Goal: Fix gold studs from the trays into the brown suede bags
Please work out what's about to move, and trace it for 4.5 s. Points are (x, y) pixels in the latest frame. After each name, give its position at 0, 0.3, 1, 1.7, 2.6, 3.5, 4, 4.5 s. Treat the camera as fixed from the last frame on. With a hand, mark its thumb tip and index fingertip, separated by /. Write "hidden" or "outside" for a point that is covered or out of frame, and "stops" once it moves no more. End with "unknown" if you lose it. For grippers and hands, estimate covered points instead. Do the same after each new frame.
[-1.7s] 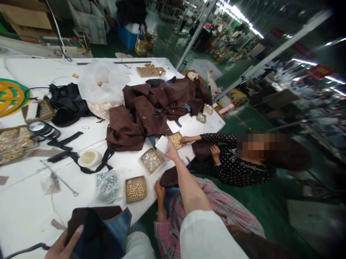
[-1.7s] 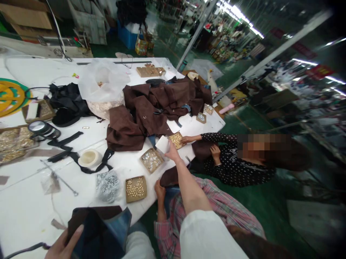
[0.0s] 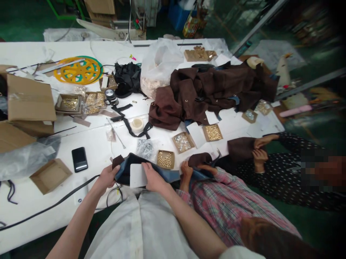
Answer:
brown suede bag with blue lining: (135, 167) (126, 173) (129, 170) (137, 170) (137, 180) (141, 179) stops
white rectangular insert card: (138, 175) (142, 166) (132, 181) (132, 180) (132, 176) (137, 177) (135, 174) (133, 172)
left hand: (122, 164)/(116, 171) (114, 168)/(109, 175) (114, 174)/(116, 177) (121, 175)/(122, 175) (120, 178)/(119, 178) (122, 176)/(121, 175) (124, 176)/(123, 175) (127, 177)/(126, 175)
right hand: (150, 186)/(141, 163) (143, 179)/(145, 155) (144, 189)/(135, 167) (143, 186)/(138, 168) (132, 175)/(140, 169) (136, 173)/(142, 169) unknown

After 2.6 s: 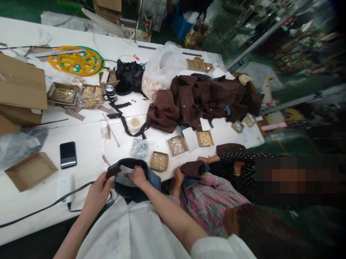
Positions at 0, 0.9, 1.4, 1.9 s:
left hand: (114, 176)/(114, 177) (117, 174)/(116, 174) (119, 175)/(118, 174) (122, 176)/(120, 173)

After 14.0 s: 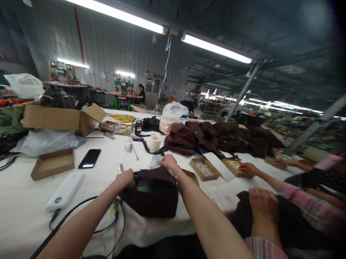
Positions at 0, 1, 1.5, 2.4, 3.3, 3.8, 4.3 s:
brown suede bag with blue lining: (152, 193) (152, 195) (149, 193) (149, 197) (146, 196) (150, 192) (145, 197)
right hand: (159, 165)/(162, 165) (159, 146)/(156, 147) unknown

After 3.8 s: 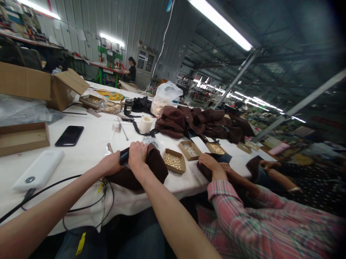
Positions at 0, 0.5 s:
right hand: (133, 147)/(132, 144) (130, 160)/(129, 158)

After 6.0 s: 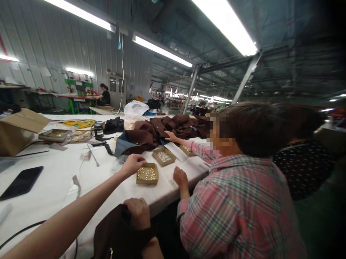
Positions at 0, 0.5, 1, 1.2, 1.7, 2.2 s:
brown suede bag with blue lining: (118, 234) (118, 234) (117, 233) (118, 232) (116, 237) outside
left hand: (146, 162)/(146, 163) (143, 170)/(142, 168) (143, 170)/(140, 170) (145, 172)/(142, 171) (145, 166)/(144, 167) (127, 216)/(130, 214)
right hand: (125, 209)/(124, 205) (125, 208)/(124, 205) (125, 208)/(124, 205) (125, 209)/(124, 205) (124, 210)/(123, 206) (133, 223)/(127, 222)

